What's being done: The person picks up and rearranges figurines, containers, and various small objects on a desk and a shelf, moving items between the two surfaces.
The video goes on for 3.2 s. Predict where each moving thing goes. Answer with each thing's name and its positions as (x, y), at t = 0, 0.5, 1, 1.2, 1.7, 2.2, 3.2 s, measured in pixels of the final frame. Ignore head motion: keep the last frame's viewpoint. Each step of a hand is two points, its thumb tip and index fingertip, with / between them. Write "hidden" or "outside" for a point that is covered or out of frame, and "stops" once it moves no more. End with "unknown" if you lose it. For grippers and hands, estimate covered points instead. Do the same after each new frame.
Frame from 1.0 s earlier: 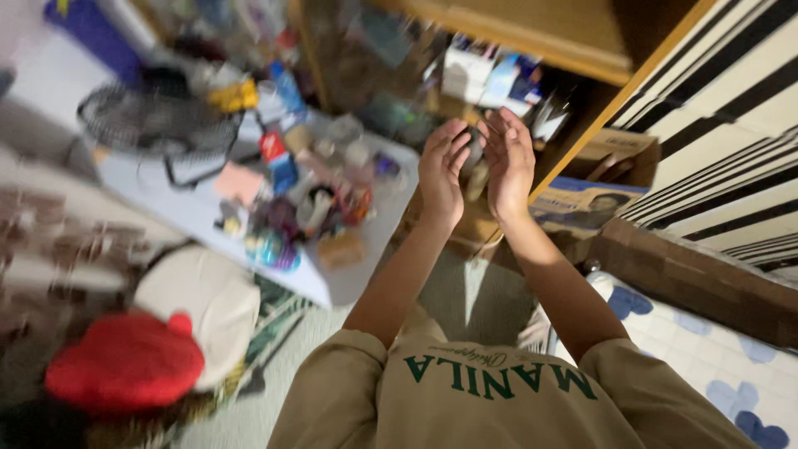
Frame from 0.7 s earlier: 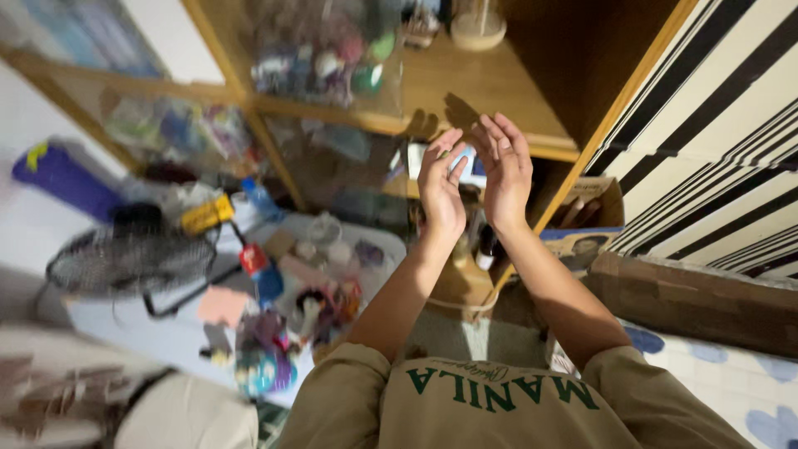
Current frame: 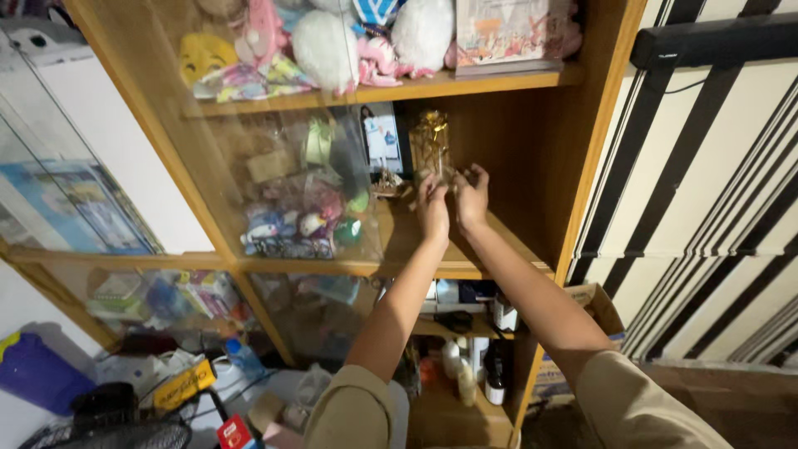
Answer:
golden rose in glass dome: (431, 147) (425, 124) (441, 130) (449, 131) (459, 152) (454, 217) (399, 379)
left hand: (441, 186)/(436, 176) (442, 131)/(412, 127) (442, 137)/(420, 140) (445, 144)/(428, 146) (439, 178)/(431, 177) (429, 255)/(430, 241) (378, 423)/(376, 420)
right hand: (457, 174)/(469, 164) (439, 148)/(452, 136) (442, 158)/(463, 138) (441, 159)/(465, 140) (448, 196)/(481, 168) (442, 278)/(476, 225) (401, 419)/(410, 364)

